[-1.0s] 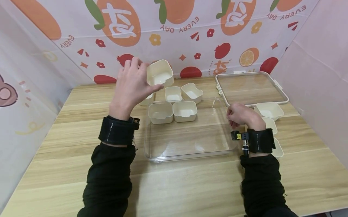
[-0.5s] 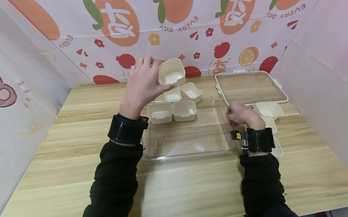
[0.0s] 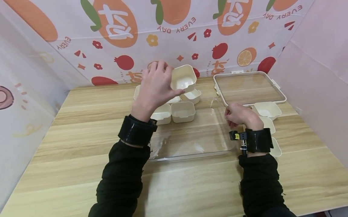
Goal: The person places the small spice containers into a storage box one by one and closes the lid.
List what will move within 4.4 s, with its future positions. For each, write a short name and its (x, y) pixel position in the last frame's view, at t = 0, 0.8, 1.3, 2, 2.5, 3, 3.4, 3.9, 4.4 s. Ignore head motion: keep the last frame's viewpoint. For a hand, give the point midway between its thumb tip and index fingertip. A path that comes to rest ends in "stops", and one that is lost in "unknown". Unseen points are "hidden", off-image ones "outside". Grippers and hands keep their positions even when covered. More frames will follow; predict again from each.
small cream spice container: (183, 78) (201, 89) (206, 94) (211, 100) (212, 104) (213, 108) (212, 111) stops
left hand: (169, 82) (185, 94) (189, 99) (195, 105) (197, 109) (197, 111) (196, 113) (195, 114) (193, 114)

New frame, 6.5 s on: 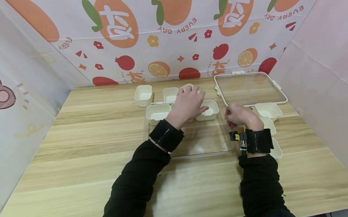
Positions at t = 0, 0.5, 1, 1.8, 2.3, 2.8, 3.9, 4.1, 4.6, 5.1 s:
left hand: (196, 103) (188, 96) (186, 91) (174, 87) (166, 85) (160, 85) (145, 87) (141, 87) (138, 93) (137, 94)

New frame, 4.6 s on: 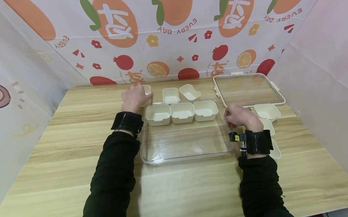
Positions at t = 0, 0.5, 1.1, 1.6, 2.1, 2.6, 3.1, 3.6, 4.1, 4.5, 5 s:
small cream spice container: (146, 92) (146, 92) (144, 92) (143, 92) (140, 80) (152, 86) (156, 96) (159, 110) (160, 118) (162, 124) (162, 127)
left hand: (137, 93) (136, 95) (135, 97) (135, 96) (128, 83) (136, 86) (142, 97) (144, 110) (146, 118) (148, 124) (148, 127)

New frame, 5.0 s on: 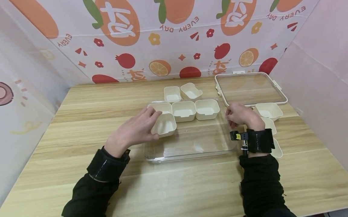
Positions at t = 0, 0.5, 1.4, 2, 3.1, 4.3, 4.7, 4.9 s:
left hand: (150, 125) (149, 126) (146, 128) (146, 131) (151, 121) (161, 93) (166, 96) (167, 97)

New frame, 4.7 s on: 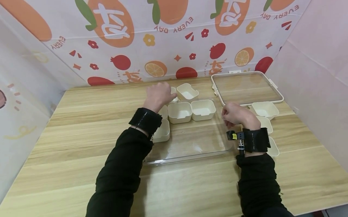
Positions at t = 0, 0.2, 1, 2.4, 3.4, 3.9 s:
small cream spice container: (173, 94) (173, 94) (174, 92) (172, 92) (167, 73) (179, 80)
left hand: (162, 97) (163, 97) (165, 97) (160, 94) (156, 77) (166, 84)

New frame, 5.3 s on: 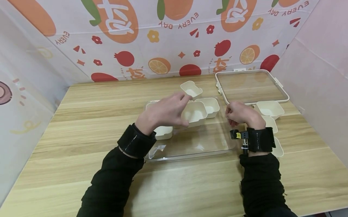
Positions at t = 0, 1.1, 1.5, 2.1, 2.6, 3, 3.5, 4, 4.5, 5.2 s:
small cream spice container: (194, 113) (188, 121) (188, 122) (187, 125) stops
left hand: (179, 112) (173, 120) (174, 121) (172, 125) (171, 127) (171, 127) (162, 108) (135, 108) (134, 114) (135, 119)

